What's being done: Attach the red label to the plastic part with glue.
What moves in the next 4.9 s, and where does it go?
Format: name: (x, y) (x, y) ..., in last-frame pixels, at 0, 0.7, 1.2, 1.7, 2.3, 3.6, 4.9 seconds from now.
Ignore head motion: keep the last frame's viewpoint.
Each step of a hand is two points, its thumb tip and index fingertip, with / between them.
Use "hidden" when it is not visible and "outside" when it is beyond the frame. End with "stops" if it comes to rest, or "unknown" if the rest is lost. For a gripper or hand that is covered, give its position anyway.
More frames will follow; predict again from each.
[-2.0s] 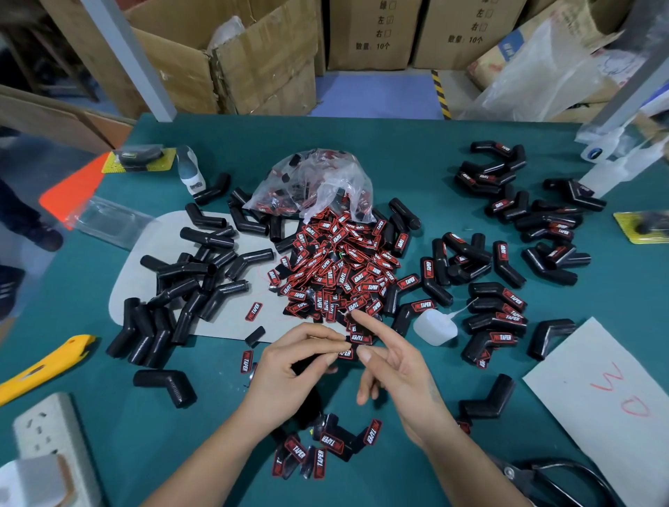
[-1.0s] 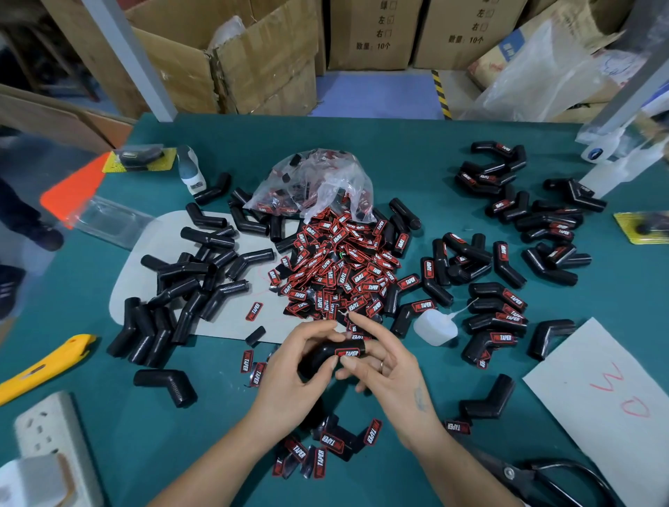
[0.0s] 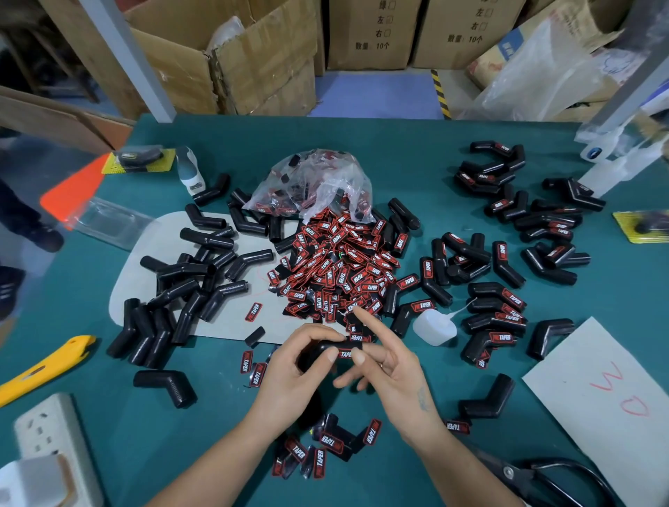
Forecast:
left hand: (333, 346)/(339, 337) (341, 358)/(343, 351) (334, 356)/(347, 345) (326, 353)/(350, 332) (334, 354)/(335, 313) (336, 353)/(348, 341) (330, 348)/(344, 335)
right hand: (352, 348)/(356, 306) (354, 352)/(346, 318) (359, 351)/(350, 315) (347, 358)/(350, 317) (347, 356)/(352, 310) stops

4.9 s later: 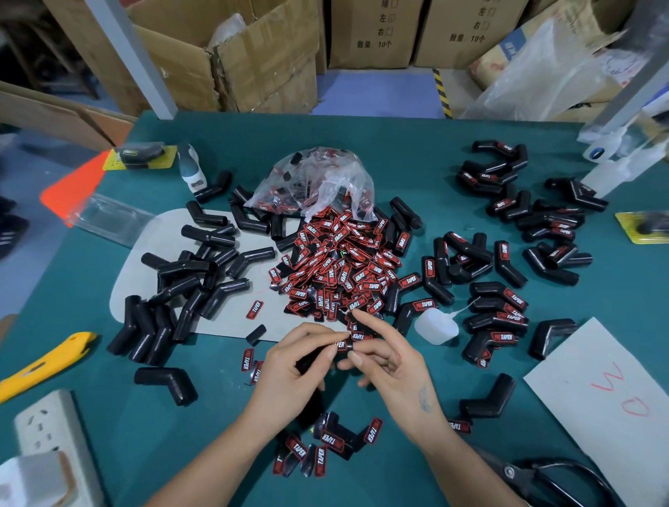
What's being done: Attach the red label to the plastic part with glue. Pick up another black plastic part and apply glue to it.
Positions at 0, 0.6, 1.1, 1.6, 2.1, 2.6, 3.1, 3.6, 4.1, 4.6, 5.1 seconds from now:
black angled plastic part: (319, 353) (319, 352) (322, 354) (325, 349) (325, 346) (412, 271) (434, 285) stops
red TAPER label: (343, 345) (341, 345) (344, 350) (348, 348) (346, 347) (433, 271) (452, 290) stops
black angled plastic part: (248, 257) (248, 257) (248, 257) (248, 257) (248, 257) (248, 257) (253, 258) (259, 254) (342, 345) (346, 345) (347, 352)
left hand: (332, 346)/(346, 333) (330, 347)/(340, 329) (331, 350)/(336, 328) (332, 350)/(337, 341) (329, 348)/(332, 324) (402, 285)/(415, 260) (260, 266)/(257, 245) (264, 264)/(264, 255) (340, 355)/(344, 334) (341, 353)/(348, 326) (347, 369)/(356, 326)
right hand: (351, 351)/(356, 310) (355, 347)/(365, 307) (353, 351)/(364, 307) (349, 352)/(363, 305) (353, 351)/(353, 329) (365, 349)/(363, 344) (361, 346)/(351, 339) (364, 345)/(353, 327) (349, 356)/(351, 326) (366, 345)/(362, 321) (368, 342)/(370, 333)

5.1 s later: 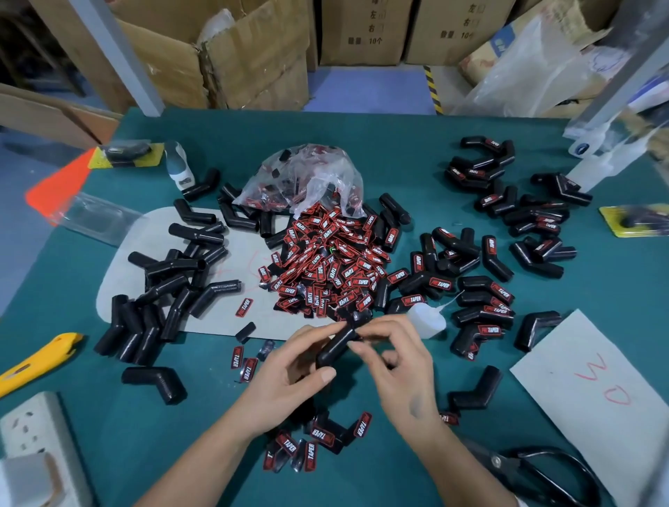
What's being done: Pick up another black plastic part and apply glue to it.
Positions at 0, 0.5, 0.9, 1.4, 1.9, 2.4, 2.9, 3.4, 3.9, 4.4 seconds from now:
black angled plastic part: (334, 347) (331, 351) (332, 355) (313, 342) (312, 341) (306, 324) (294, 308) stops
white glue bottle with needle tip: (426, 320) (426, 320) (426, 320) (426, 320) (423, 320) (402, 334) (418, 336) (412, 341) stops
left hand: (336, 364)/(344, 322) (338, 368)/(344, 319) (344, 383)/(342, 323) (316, 353)/(335, 320) (327, 365)/(322, 307) (318, 336)/(311, 293) (299, 322)/(296, 291) (302, 323)/(298, 294) stops
right hand: (356, 337)/(358, 328) (360, 335)/(357, 328) (359, 337)/(359, 333) (397, 342)/(380, 346) (412, 327)/(417, 298) (391, 345)/(402, 312) (385, 346)/(411, 328) (390, 350)/(402, 331) (392, 351)/(406, 331) (396, 350)/(406, 329)

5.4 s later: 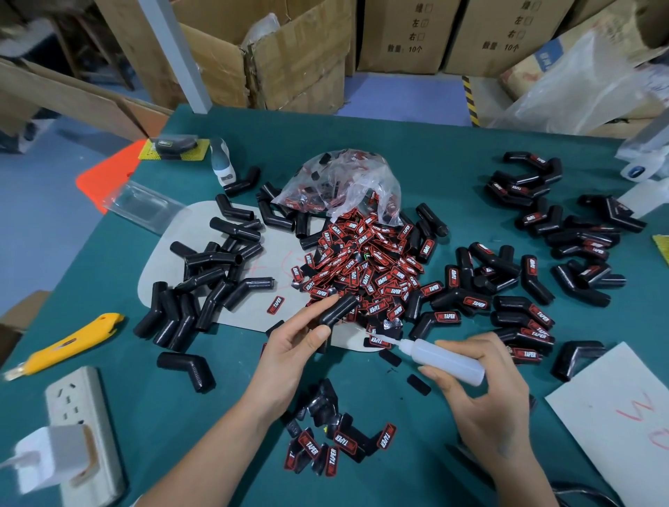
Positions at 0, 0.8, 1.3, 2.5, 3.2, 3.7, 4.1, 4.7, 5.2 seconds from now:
left hand: (335, 326)/(333, 298) (335, 327)/(334, 299) (334, 326)/(336, 301) (335, 332)/(347, 304) stops

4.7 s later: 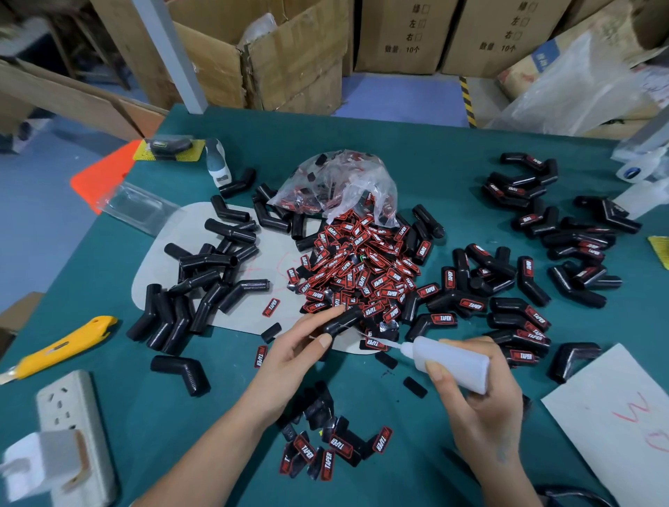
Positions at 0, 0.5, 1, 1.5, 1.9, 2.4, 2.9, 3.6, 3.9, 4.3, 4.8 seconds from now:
white glue bottle with needle tip: (451, 364) (452, 364) (458, 362) (453, 365) (461, 361) (460, 362) (465, 361) (449, 366) (449, 366) (449, 366) (455, 365)
right hand: (431, 366)/(443, 347) (432, 365)/(445, 346) (439, 363)/(451, 344) (429, 363)/(445, 346) (443, 362)/(454, 345) (442, 362)/(454, 343) (448, 361)/(459, 344) (431, 367)/(443, 346) (429, 366)/(442, 347) (430, 366)/(441, 346) (435, 365)/(447, 346)

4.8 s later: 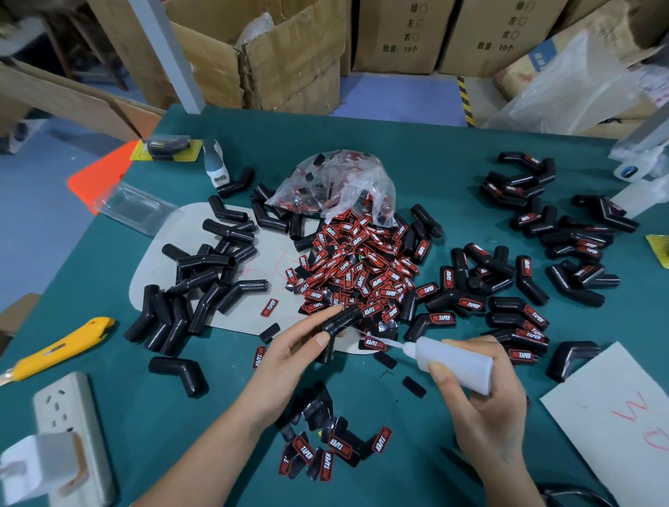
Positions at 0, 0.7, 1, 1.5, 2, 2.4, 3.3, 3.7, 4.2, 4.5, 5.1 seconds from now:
white glue bottle with needle tip: (454, 365) (451, 366) (454, 365) (456, 363) (459, 362) (469, 359) stops
right hand: (434, 365)/(446, 346) (431, 365)/(443, 347) (435, 365)/(447, 346) (438, 364)/(450, 346) (441, 363)/(454, 344) (450, 359)/(463, 342) stops

